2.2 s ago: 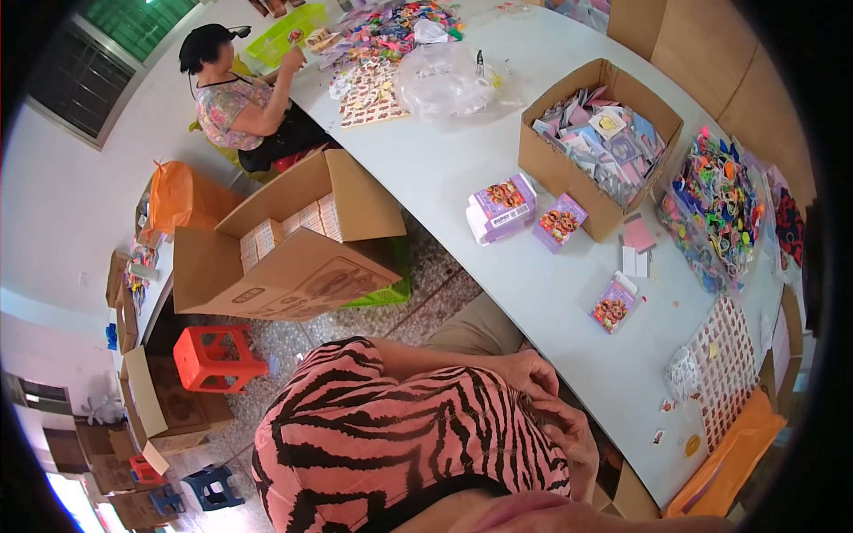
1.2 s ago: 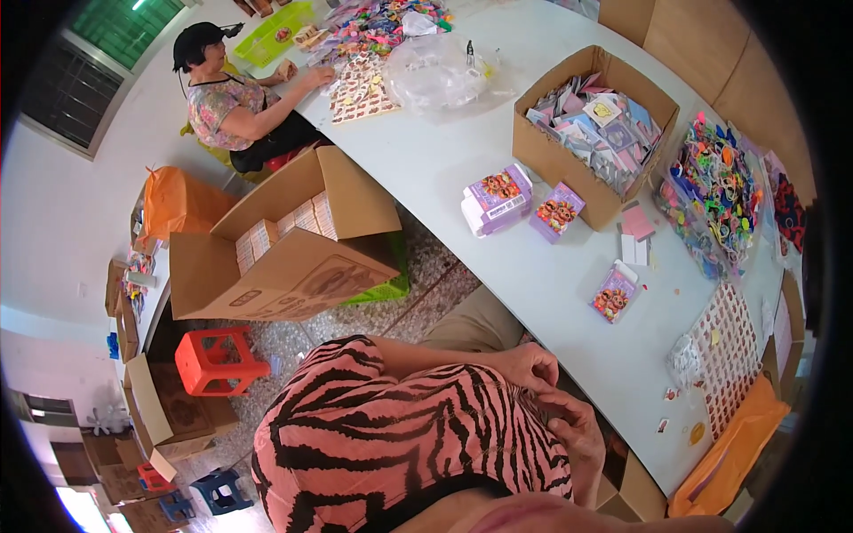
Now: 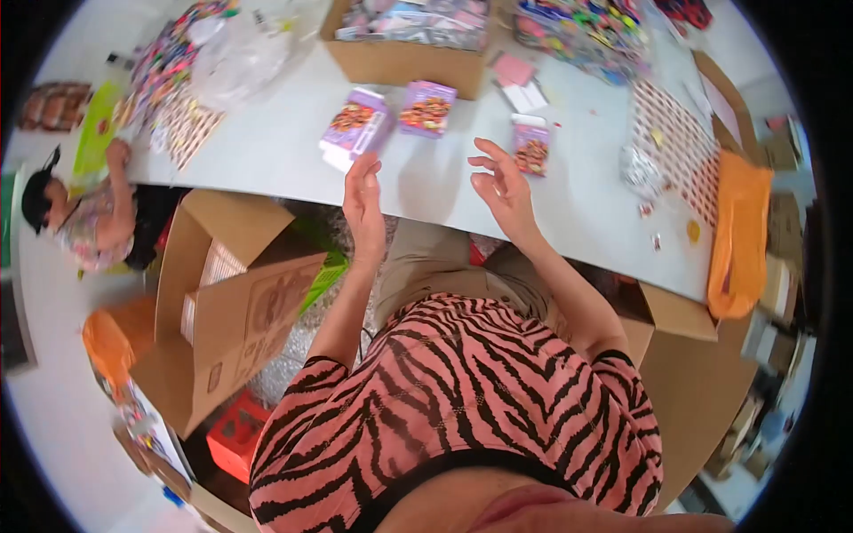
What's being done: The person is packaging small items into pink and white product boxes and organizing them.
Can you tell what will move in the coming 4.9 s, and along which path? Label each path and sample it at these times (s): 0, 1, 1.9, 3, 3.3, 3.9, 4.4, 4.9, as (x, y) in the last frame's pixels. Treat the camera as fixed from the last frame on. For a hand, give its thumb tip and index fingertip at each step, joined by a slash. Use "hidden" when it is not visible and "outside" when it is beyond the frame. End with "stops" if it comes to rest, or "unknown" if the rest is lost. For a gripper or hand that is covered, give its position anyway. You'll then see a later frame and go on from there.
small purple printed product box: (530, 147) (526, 162) (516, 162) (516, 162) (510, 153) (514, 161) (503, 166) (506, 174)
left hand: (371, 178)/(367, 156) (506, 173)/(502, 149) (500, 175)/(498, 158) (502, 176)/(497, 161) (502, 173)/(494, 156) (503, 175)/(496, 159) (502, 183)/(499, 162) (500, 187)/(503, 166)
right hand: (477, 179)/(482, 143) (531, 175)/(532, 156) (526, 175)/(530, 165) (525, 79)/(531, 58) (529, 88)/(532, 61) (546, 141)/(539, 123) (515, 164)/(516, 154) (513, 168)/(518, 158)

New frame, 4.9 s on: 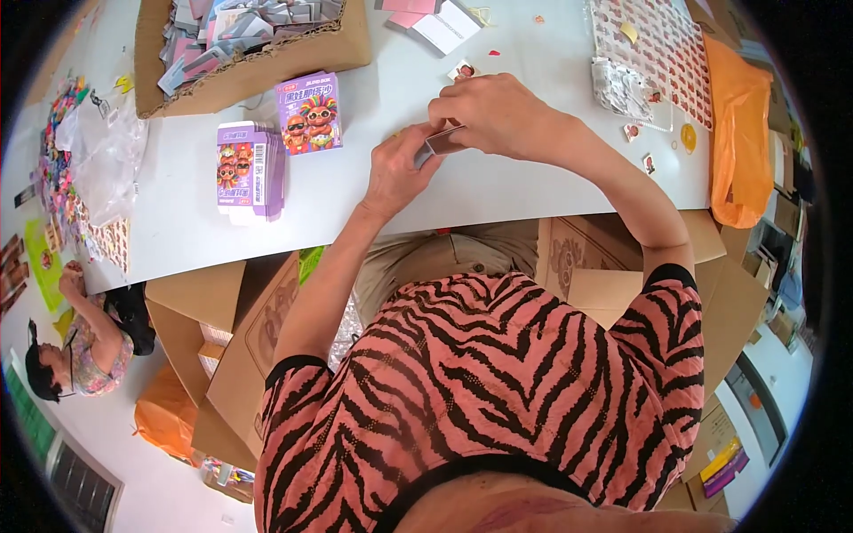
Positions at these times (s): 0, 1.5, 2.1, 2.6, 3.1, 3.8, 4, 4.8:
small purple printed product box: (441, 143) (436, 122) (440, 110) (452, 168) (455, 169) (454, 171) (452, 170) (447, 167)
pink loop keychain: hidden hidden hidden (479, 169) (467, 161) (452, 167) (450, 165) hidden
left hand: (440, 152)/(435, 128) (431, 144)/(418, 119) (431, 132)/(417, 112) (444, 192)/(433, 163) (449, 196)/(436, 164) (450, 197)/(439, 162) (448, 194)/(436, 162) (444, 188)/(429, 157)
right hand: (448, 136)/(450, 121) outside outside (495, 159)/(487, 160) (486, 148)/(479, 139) (484, 174)/(469, 157) (481, 179)/(463, 156) (491, 165)/(472, 140)

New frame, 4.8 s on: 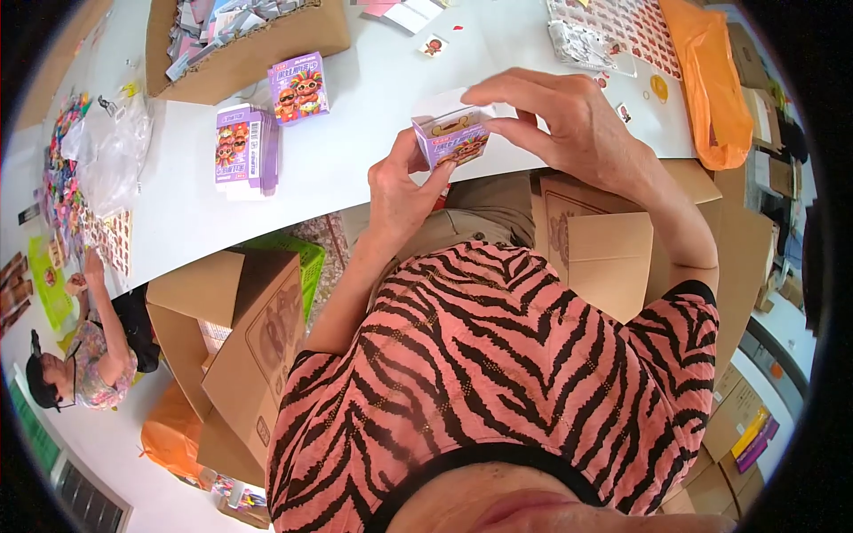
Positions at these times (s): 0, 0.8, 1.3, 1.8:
small purple printed product box: (452, 137) (425, 97) (439, 109) (449, 107)
left hand: (450, 162)/(433, 131) (425, 115)/(417, 98) (433, 125)/(421, 106) (442, 124)/(432, 102)
right hand: (497, 129)/(475, 103) (560, 61)/(551, 49) outside outside

